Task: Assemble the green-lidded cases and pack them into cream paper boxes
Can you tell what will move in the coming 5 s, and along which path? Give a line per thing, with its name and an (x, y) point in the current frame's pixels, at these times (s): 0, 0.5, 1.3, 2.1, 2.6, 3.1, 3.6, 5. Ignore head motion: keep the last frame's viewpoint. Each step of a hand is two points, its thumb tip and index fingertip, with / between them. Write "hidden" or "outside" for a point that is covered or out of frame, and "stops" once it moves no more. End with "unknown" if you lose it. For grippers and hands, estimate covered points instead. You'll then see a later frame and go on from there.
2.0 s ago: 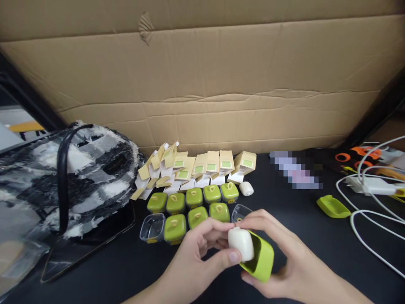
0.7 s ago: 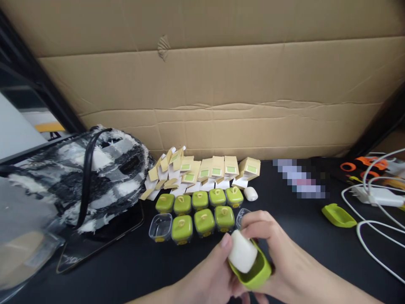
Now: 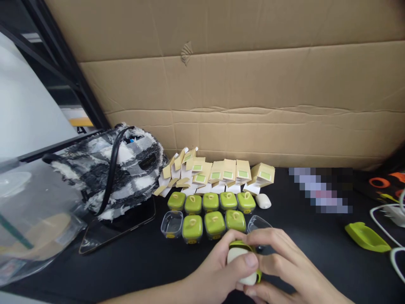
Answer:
green case lid: (248, 258) (242, 254) (244, 254) (194, 217) (170, 222) (168, 224) (170, 220) (170, 220)
clear plastic case base: (258, 224) (258, 224) (258, 224) (258, 224) (258, 224) (258, 224) hidden (271, 218)
left hand: (255, 256)/(254, 250) (269, 295)/(255, 249) (264, 272)/(249, 232) (167, 236)/(165, 210) (170, 239)/(162, 213) (169, 238)/(161, 214) (168, 239)/(155, 210) (283, 222)/(270, 190)
right hand: (248, 280)/(245, 273) (260, 270)/(259, 278) (262, 282)/(248, 248) (190, 236)/(184, 208) (163, 236)/(167, 216) (159, 237)/(165, 215) (181, 230)/(180, 213) (277, 213)/(261, 215)

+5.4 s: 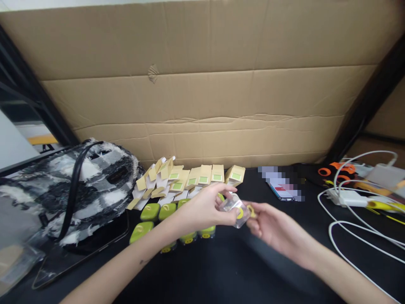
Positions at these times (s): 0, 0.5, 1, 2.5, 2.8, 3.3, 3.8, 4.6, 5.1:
green case lid: (272, 223) (271, 223) (231, 226) (218, 221) (218, 222) (213, 216) (216, 222) (213, 235) (206, 236)
clear plastic case base: (235, 211) (237, 225) hidden (233, 220) stops
small tan ring handle: (251, 211) (253, 215) (256, 220) (228, 230) (228, 231) (224, 227) hidden hidden hidden
left hand: (238, 215)/(239, 196) (239, 235)/(236, 229) (239, 216)/(245, 217) (233, 248)/(230, 227) (233, 247)/(231, 228) (226, 236)/(225, 215) (230, 242)/(230, 218) (227, 241)/(228, 238) (223, 236)/(225, 233)
right hand: (249, 203)/(239, 209) (270, 222)/(276, 215) (245, 230)/(241, 211) (235, 229)/(231, 231) (233, 230)/(229, 232) (233, 234)/(223, 225) (233, 230)/(229, 234) (231, 239)/(225, 239) (241, 202)/(237, 195)

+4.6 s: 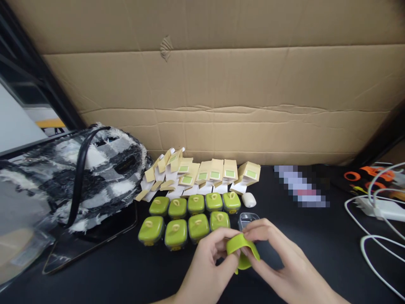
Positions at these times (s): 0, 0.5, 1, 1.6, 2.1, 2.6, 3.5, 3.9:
green case lid: (242, 250) (238, 251) (257, 259) (236, 259) (230, 252) (234, 257) (272, 234) (255, 221)
white rounded insert: (249, 199) (249, 199) (252, 199) (252, 253) (246, 263) (247, 264) (262, 231) hidden
small tan ring handle: hidden hidden (257, 256) hidden hidden hidden hidden (260, 214)
left hand: (248, 250)/(249, 246) (245, 245)/(245, 240) (252, 257)/(255, 242) (233, 241)/(254, 252) (231, 253)/(251, 260) (240, 254)/(250, 248) (252, 274)/(258, 263) outside/(269, 301)
right hand: (253, 247)/(247, 248) (267, 207)/(260, 198) (248, 202)/(250, 198) (247, 275)/(240, 248) (241, 275)/(234, 252) (248, 276)/(235, 275) (261, 243)/(253, 216) (251, 232)/(239, 207)

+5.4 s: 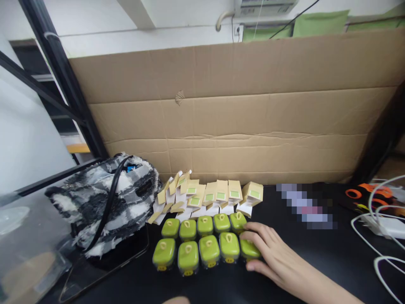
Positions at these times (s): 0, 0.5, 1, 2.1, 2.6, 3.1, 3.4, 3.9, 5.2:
cream paper box: (252, 193) (253, 195) (252, 193) (263, 209) (251, 199) (252, 194) (256, 195) (261, 199) (270, 195)
right hand: (249, 262)/(241, 243) (255, 187)/(258, 184) (251, 178)/(252, 174) (271, 209)/(275, 192) (274, 279)/(262, 194) (268, 236)/(266, 231) (276, 225)/(270, 225) (274, 221)/(270, 215) (271, 192)/(271, 184)

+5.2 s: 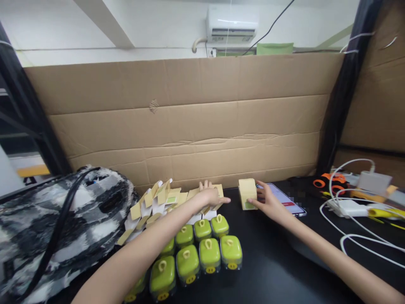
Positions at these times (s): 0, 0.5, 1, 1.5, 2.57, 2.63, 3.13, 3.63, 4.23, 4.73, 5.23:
cream paper box: (217, 193) (230, 193) (227, 178) (222, 197) (221, 201) (222, 202) (234, 207) (246, 205) (261, 203) stops
cream paper box: (202, 193) (202, 193) (202, 193) (202, 193) (202, 193) (202, 193) (202, 193) (202, 195) (223, 199) (221, 195) (210, 216)
left hand: (228, 195)/(225, 187) (237, 187)/(234, 182) (231, 177)/(224, 167) (221, 234)/(220, 180) (227, 233)/(226, 196) (227, 231)/(227, 197) (232, 240)/(225, 196) (202, 196)/(199, 189) (227, 195)/(225, 188) (220, 193)/(226, 180) (219, 254)/(215, 205)
right hand: (250, 192)/(249, 184) (274, 180)/(278, 164) (234, 223)/(226, 200) (241, 249)/(237, 220) (243, 227)/(231, 225) (242, 226)/(231, 220) (235, 217)/(236, 191) unknown

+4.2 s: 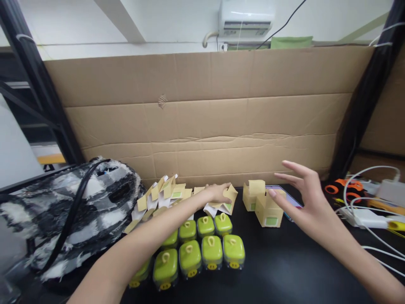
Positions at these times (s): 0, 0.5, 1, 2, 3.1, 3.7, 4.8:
cream paper box: (228, 198) (228, 194) (216, 214) (224, 213) (244, 199) stops
cream paper box: (199, 192) (199, 192) (199, 192) (199, 192) (200, 195) (253, 219) (224, 209)
left hand: (232, 194)/(230, 187) (226, 192)/(232, 179) (223, 252)/(220, 203) (219, 217)/(202, 191) (209, 206)/(208, 200) (249, 259)/(258, 243) (225, 210)/(209, 188)
right hand: (271, 191)/(281, 164) (241, 244)/(236, 215) (248, 251)/(230, 246) (250, 247)/(235, 236) (250, 270)/(235, 271) (236, 255)/(242, 211) (241, 267)/(232, 251)

